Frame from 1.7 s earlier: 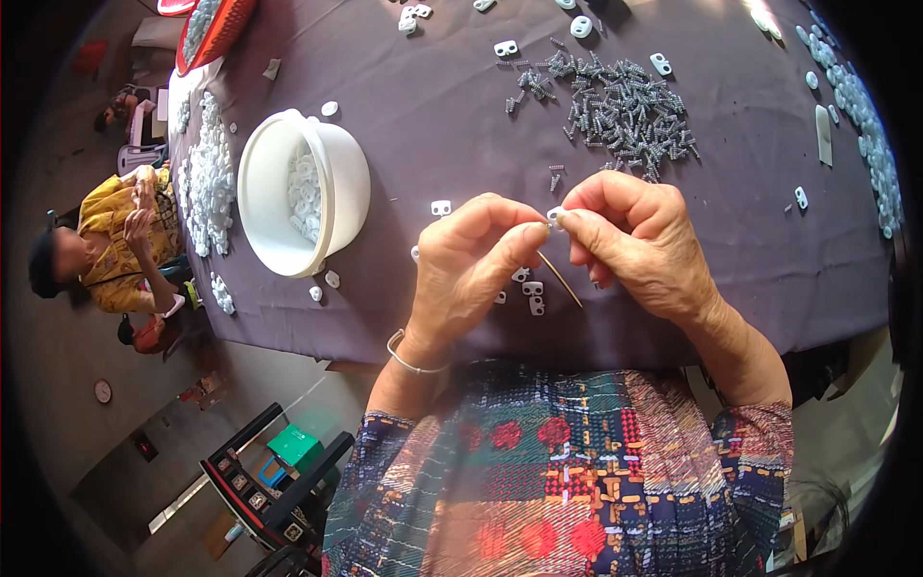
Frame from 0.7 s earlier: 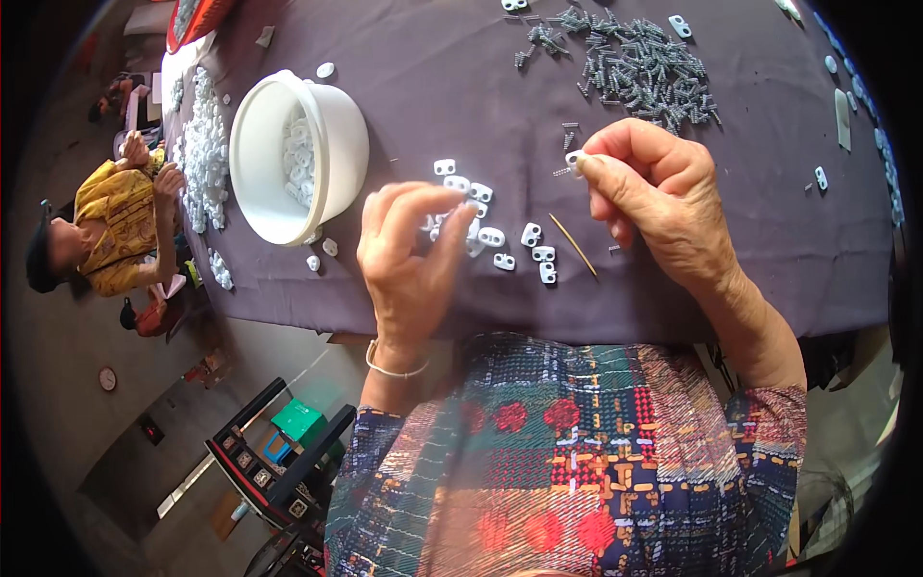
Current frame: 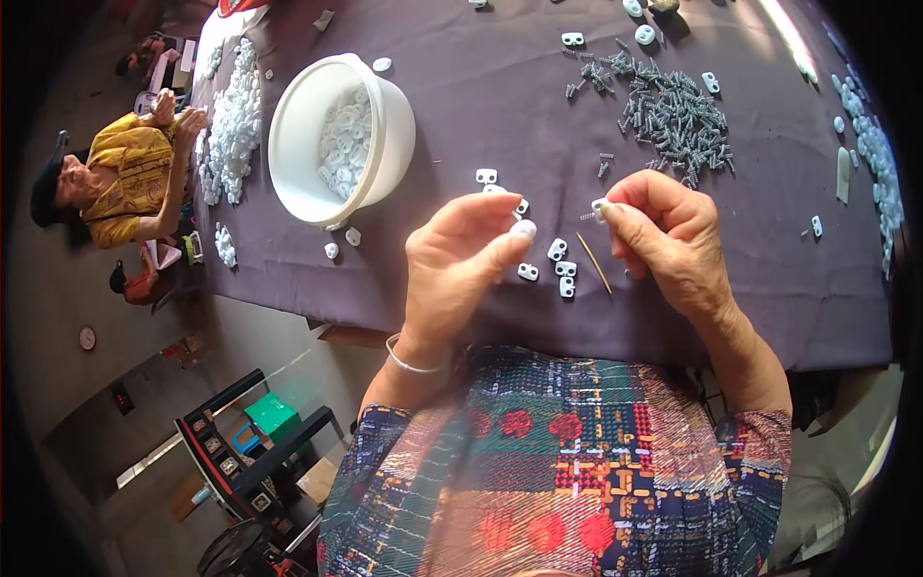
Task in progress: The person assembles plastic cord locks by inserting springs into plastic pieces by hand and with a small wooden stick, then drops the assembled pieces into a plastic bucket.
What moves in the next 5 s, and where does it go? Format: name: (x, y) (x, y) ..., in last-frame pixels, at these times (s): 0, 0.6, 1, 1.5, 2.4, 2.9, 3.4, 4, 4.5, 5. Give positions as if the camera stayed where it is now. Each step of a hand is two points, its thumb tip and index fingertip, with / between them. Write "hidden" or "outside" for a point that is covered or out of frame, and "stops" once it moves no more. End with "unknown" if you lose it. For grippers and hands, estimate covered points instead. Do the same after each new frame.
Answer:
white two-hole cord lock insert: (600, 208) (589, 226) (582, 227) (575, 228) (573, 240) (571, 234) (571, 236) (570, 241) stops
small metal spring: (587, 216) (574, 235) (569, 236) (563, 237) hidden hidden hidden hidden hidden hidden
white oval cord lock shell: (524, 229) (551, 236) (550, 243) (548, 243) (558, 248) (558, 242) (559, 243) (560, 247) (565, 242) (568, 243)
left hand: (525, 237)/(517, 220) (536, 234)/(540, 227) (536, 244)/(540, 239) (535, 247)/(536, 238) (546, 246)/(550, 238) (546, 241)/(550, 235) (549, 240)/(553, 232) (554, 249)/(554, 240) (559, 244)/(559, 237) (548, 241)/(551, 237)
right hand: (607, 207)/(607, 213) (597, 230)/(597, 235) unknown

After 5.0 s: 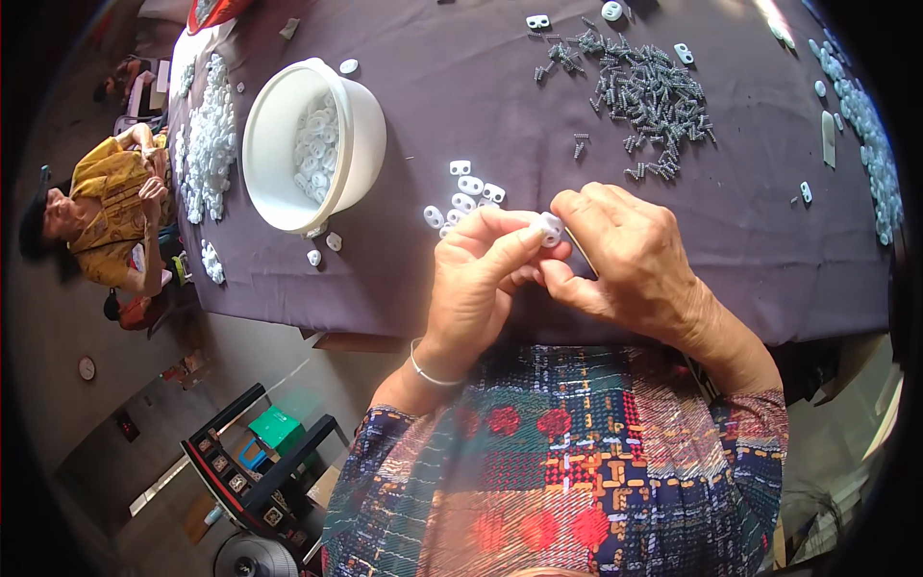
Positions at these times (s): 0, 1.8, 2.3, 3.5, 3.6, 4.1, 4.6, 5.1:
white two-hole cord lock insert: (555, 228) (553, 251) (554, 251) hidden hidden hidden hidden hidden
white oval cord lock shell: (548, 229) (549, 253) (551, 253) hidden hidden hidden hidden hidden
white two-hole cord lock insert: (493, 193) (493, 193) (493, 193) (476, 186) (483, 187) (521, 193) (566, 203) (634, 141)
left hand: (527, 229)/(530, 225) (547, 254)/(549, 247) (545, 256)/(546, 252) (488, 193)/(479, 177) (493, 197)/(478, 177) (542, 213)/(539, 204) (558, 211)/(555, 208) (547, 146)/(546, 131)
right hand: (565, 253)/(568, 222) (565, 267)/(584, 265) (566, 273)/(565, 244) (595, 206)/(586, 173) (593, 207)/(584, 174) (571, 216)/(567, 205) (575, 203)/(572, 210) (638, 147)/(637, 150)

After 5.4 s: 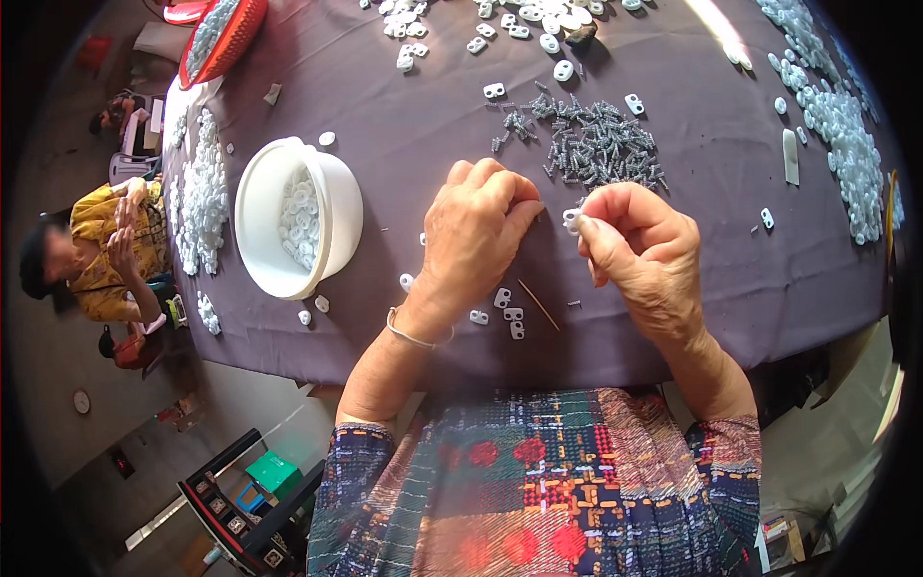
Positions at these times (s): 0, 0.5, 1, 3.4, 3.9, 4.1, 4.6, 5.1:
white two-hole cord lock insert: (573, 219) (552, 238) (531, 266) (535, 257) (534, 262) stops
small metal spring: (533, 219) (526, 244) (519, 270) (524, 265) (521, 268) stops
white oval cord lock shell: hidden hidden hidden (444, 255) (479, 243) (482, 250) (488, 265) (504, 279)
left hand: (528, 209)/(525, 199) (514, 230)/(498, 212) (514, 273)/(499, 248) (446, 251)/(432, 244) (476, 253)/(472, 247) (477, 269)/(463, 251) (492, 264)/(484, 246) (493, 277)/(496, 267)
right hand: (580, 224)/(582, 224) (563, 242)/(564, 236) (547, 270)/(545, 262) (546, 256)/(546, 257) (545, 262)/(545, 263) (549, 265)/(547, 262) (548, 263)/(548, 262) (547, 270)/(546, 272)

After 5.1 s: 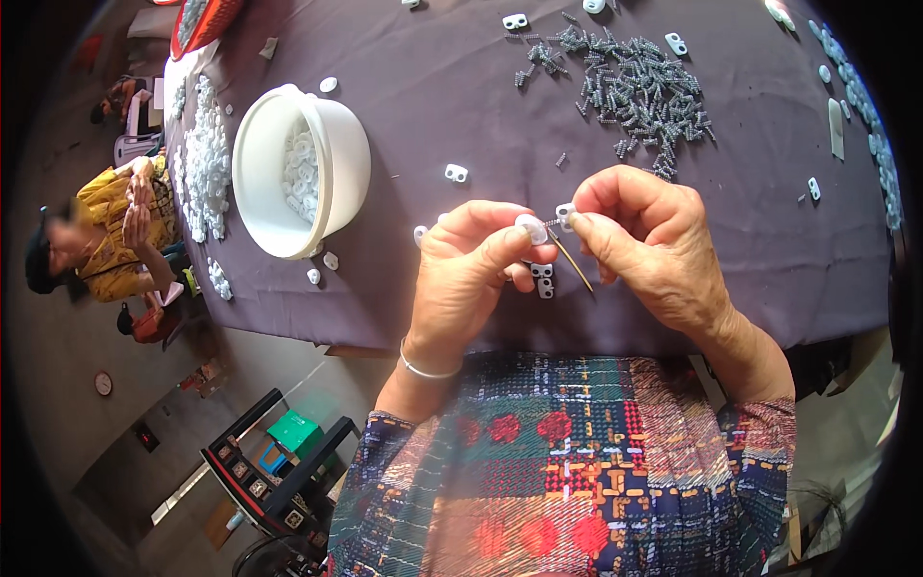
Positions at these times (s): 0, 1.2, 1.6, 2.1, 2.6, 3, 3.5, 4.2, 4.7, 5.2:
white two-hole cord lock insert: (565, 215) (553, 228) (556, 227) (553, 230) (553, 236) (553, 236) (555, 223) (567, 238) (563, 248) (561, 247)
white oval cord lock shell: (531, 229) (538, 236) (540, 235) (540, 235) (540, 240) (542, 240) (548, 225) (561, 240) (559, 251) (557, 248)
left hand: (518, 227)/(521, 215) (534, 239)/(535, 228) (534, 239)/(532, 225) (533, 238)/(534, 227) (536, 243)/(534, 231) (537, 241)/(534, 230) (533, 227)/(529, 221) (541, 234)/(546, 229) (545, 249)/(550, 244) (546, 247)/(548, 241)
right hand: (580, 220)/(579, 223) (569, 227)/(571, 232) (572, 228)/(574, 233) (567, 230)/(569, 235) (569, 233)/(570, 241) (567, 236)/(568, 244) (563, 247)/(569, 218) (570, 257)/(591, 244) (566, 268)/(585, 255) (566, 266)/(584, 257)

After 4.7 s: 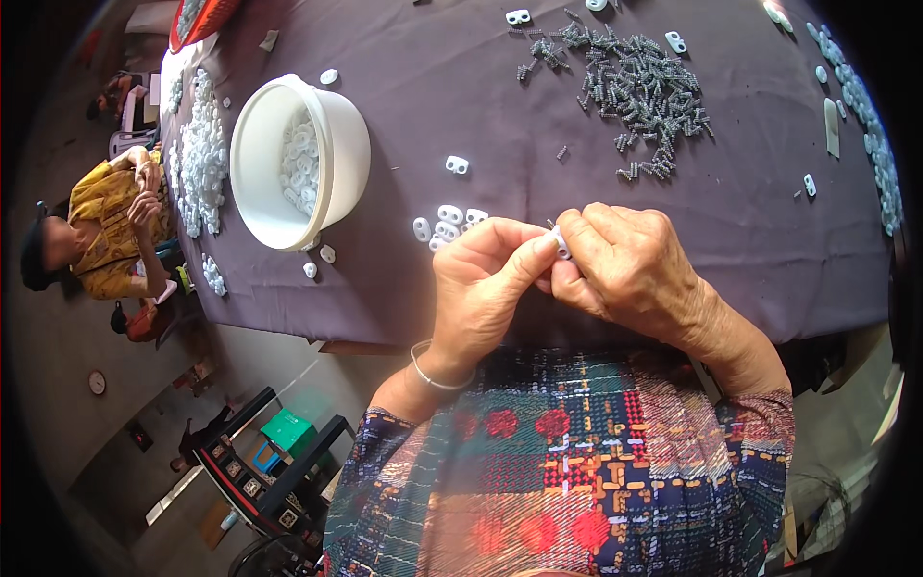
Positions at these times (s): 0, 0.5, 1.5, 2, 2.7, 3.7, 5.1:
white two-hole cord lock insert: (562, 241) (561, 240) (560, 235) (343, 207) hidden hidden hidden
white oval cord lock shell: (558, 244) (556, 241) (558, 238) (331, 209) hidden hidden hidden
white two-hole cord lock insert: (457, 164) (457, 164) (457, 164) (457, 164) (462, 165) (558, 206) (570, 195)
left hand: (545, 241)/(550, 236) (546, 239)/(548, 234) (548, 237)/(547, 229) (323, 218)/(314, 208) (461, 170)/(451, 157) (551, 207)/(552, 200) (520, 190)/(516, 176)
right hand: (565, 260)/(584, 247) (565, 258)/(584, 249) (568, 253)/(583, 246) (581, 214)/(577, 167) (577, 204)/(565, 181) (574, 203)/(571, 194) (585, 192)/(586, 185)

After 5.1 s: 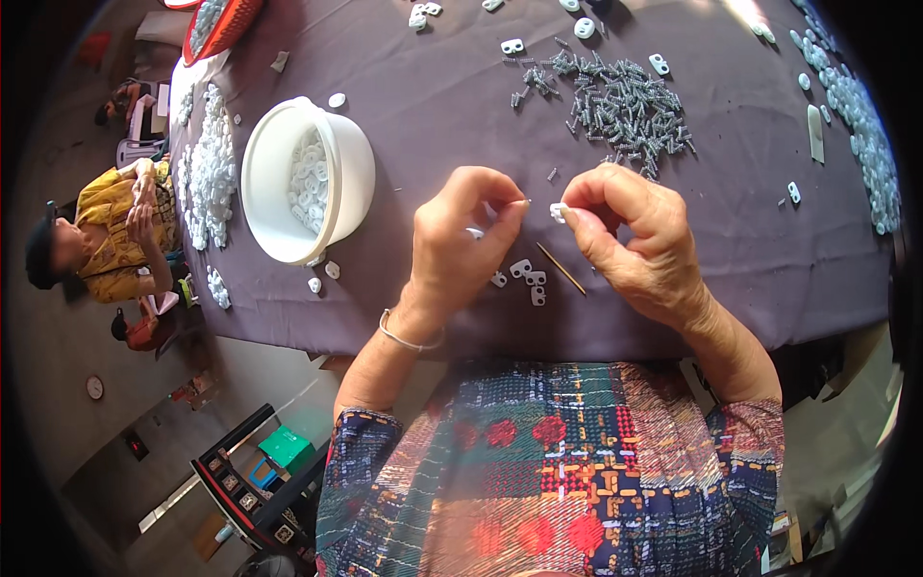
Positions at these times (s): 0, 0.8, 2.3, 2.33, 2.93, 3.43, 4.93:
small metal spring: (525, 202) (540, 224) hidden hidden hidden hidden (534, 219)
left hand: (515, 210)/(511, 196) (531, 223)/(513, 205) (537, 218)/(523, 204) (537, 217)/(523, 204) (539, 222)/(520, 199) (539, 226)/(521, 198) (536, 232)/(513, 182)
right hand: (573, 210)/(575, 203) (565, 221)/(563, 216) (557, 217)/(558, 216) stops

